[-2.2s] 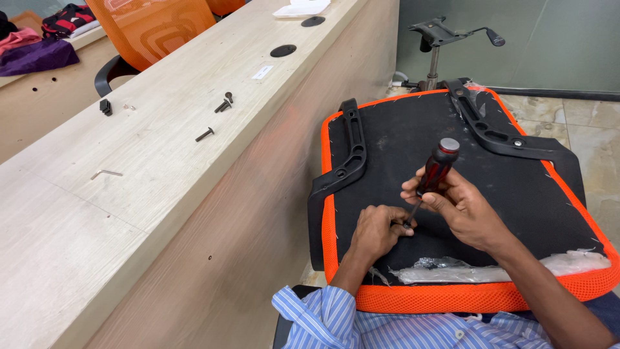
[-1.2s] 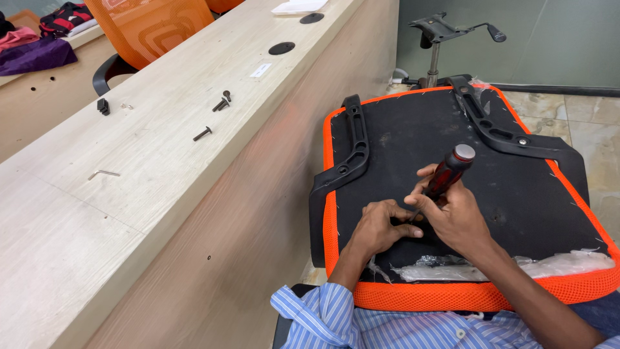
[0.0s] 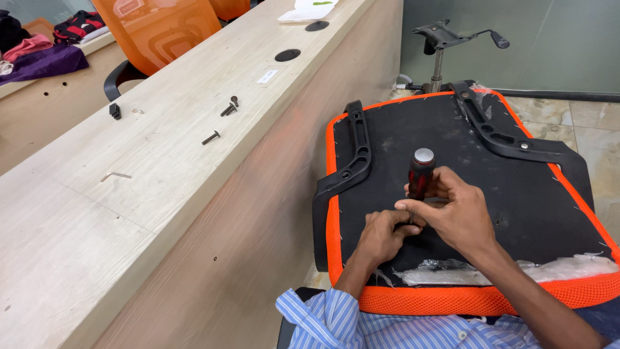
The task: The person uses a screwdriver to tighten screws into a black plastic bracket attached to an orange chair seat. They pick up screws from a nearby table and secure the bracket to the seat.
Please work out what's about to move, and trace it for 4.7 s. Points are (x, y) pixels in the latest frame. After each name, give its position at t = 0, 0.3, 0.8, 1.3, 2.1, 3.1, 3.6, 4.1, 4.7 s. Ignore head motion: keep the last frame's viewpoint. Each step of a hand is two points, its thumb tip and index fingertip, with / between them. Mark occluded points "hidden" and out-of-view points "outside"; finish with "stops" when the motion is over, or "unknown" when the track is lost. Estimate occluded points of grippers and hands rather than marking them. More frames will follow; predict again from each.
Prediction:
red and black screwdriver: (418, 182) (423, 173) (414, 176) (418, 173) (427, 175) (424, 179) (425, 177) (437, 178) (419, 186)
right hand: (402, 204)/(418, 186) (402, 196)/(415, 169) (403, 202)/(399, 180) (390, 201)/(408, 172) (407, 202)/(425, 182) (401, 205)/(423, 187) (417, 198)/(416, 172) (420, 194)/(423, 165) (403, 210)/(417, 188)

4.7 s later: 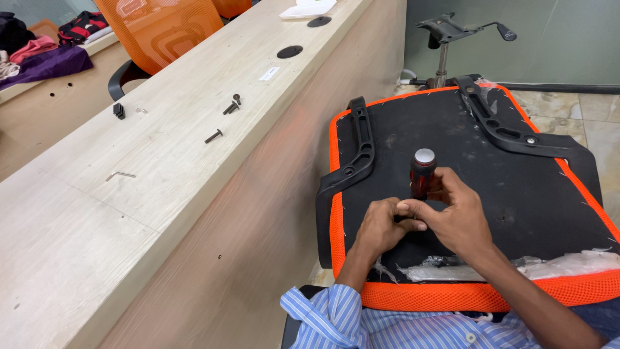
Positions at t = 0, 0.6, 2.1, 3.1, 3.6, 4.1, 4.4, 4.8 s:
right hand: (404, 205)/(418, 183) (408, 200)/(415, 178) (416, 192)/(419, 170) (407, 198)/(413, 177) (425, 189)/(416, 167) (415, 198)/(419, 168) (410, 203)/(418, 176) (417, 197)/(416, 160)

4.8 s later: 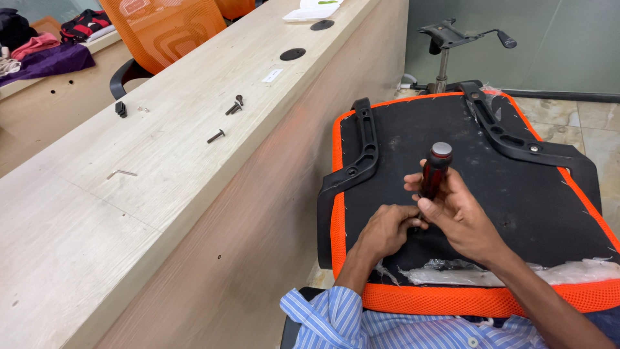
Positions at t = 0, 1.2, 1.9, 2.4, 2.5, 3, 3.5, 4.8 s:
red and black screwdriver: (432, 177) (443, 176) (426, 181) (443, 179) (438, 181) (445, 179) (435, 178) (432, 183)
right hand: (422, 200)/(421, 163) (426, 196)/(430, 171) (423, 204)/(428, 171) (430, 198)/(428, 161) (428, 200)/(425, 168) (431, 196)/(433, 166) (425, 202)/(435, 174) (419, 201)/(419, 179)

